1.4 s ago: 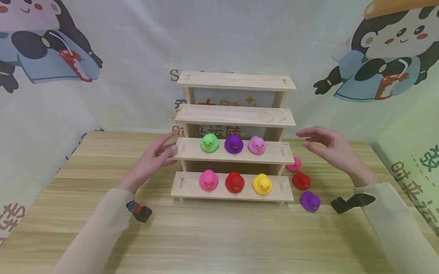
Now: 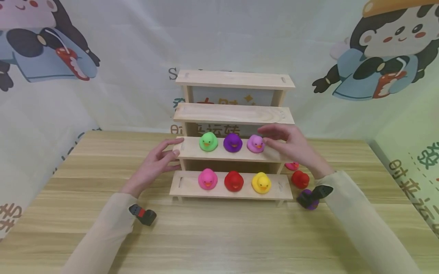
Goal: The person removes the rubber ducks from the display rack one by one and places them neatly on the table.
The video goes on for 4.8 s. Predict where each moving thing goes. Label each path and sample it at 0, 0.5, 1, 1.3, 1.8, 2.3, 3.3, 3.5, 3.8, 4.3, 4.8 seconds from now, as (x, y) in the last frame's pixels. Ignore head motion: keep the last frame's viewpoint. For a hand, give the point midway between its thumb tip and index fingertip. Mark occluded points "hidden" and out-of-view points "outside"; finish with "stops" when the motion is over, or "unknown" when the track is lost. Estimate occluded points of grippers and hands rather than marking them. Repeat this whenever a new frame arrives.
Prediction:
light pink rubber duck: (256, 144) (256, 144) (264, 143) (271, 143) (287, 144) (303, 149) (318, 171) (320, 177) (326, 182) (325, 194) (326, 198)
right hand: (252, 136) (250, 140) (257, 139) (264, 138) (280, 138) (296, 144) (310, 166) (312, 171) (317, 177) (315, 189) (316, 193)

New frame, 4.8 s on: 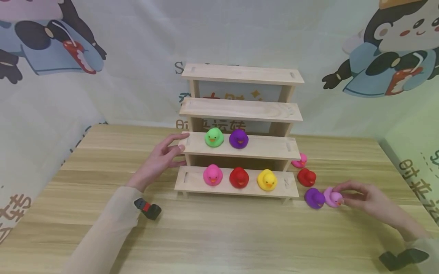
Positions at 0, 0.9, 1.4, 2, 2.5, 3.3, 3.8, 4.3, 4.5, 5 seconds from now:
purple rubber duck: (239, 139) (239, 139) (239, 139) (239, 139) (239, 139) (239, 139) (238, 139) (238, 140) (241, 142) (251, 143)
right hand: (323, 192) (321, 174) (308, 162) (286, 144) (268, 136) (245, 134) (234, 133) (235, 136) (237, 137) (246, 138)

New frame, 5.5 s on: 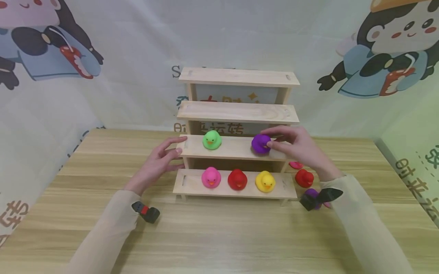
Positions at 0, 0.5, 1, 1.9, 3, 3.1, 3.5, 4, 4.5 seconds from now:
purple rubber duck: (261, 144) (276, 147) (289, 150) (312, 152) (323, 167) (324, 169) (322, 174) (321, 176) (318, 176)
right hand: (256, 138) (270, 142) (284, 145) (305, 147) (315, 162) (315, 163) (313, 168) (311, 172) (315, 169)

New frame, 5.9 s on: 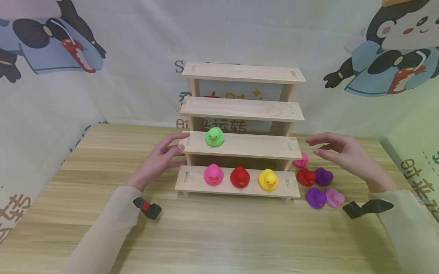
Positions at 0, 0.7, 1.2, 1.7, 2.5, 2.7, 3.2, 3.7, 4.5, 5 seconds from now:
green rubber duck: (215, 137) (215, 137) (215, 137) (215, 137) (215, 137) (215, 137) (214, 140) (215, 144) (224, 144) (233, 144)
right hand: (299, 145) (274, 134) (256, 132) (236, 133) (214, 132) (212, 131) (208, 136) (210, 140) (218, 141) (228, 139)

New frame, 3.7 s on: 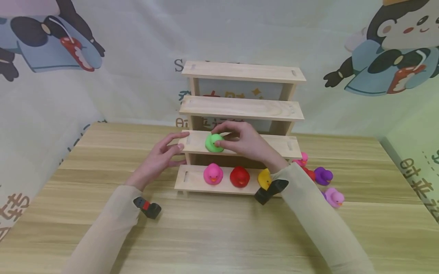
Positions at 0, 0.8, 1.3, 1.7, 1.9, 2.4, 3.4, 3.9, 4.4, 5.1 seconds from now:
green rubber duck: (215, 143) (223, 144) (233, 143) (240, 142) (245, 142) (258, 143) (289, 144) (310, 146) (321, 149) (319, 156)
right hand: (209, 139) (218, 140) (227, 139) (234, 138) (239, 138) (251, 138) (281, 139) (302, 141) (311, 144) (308, 149)

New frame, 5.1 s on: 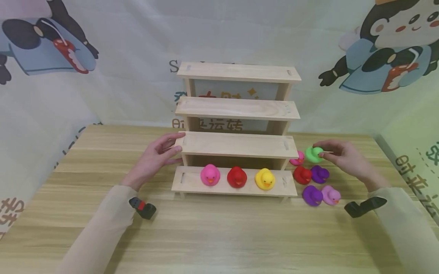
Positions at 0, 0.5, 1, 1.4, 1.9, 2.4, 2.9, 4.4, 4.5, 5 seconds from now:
left hand: (181, 141) (174, 139) (168, 147) (169, 160) (173, 169) (179, 173) stops
right hand: (305, 148) (302, 152) (302, 153) (308, 147) (304, 150) (302, 154) (297, 160) (259, 177) stops

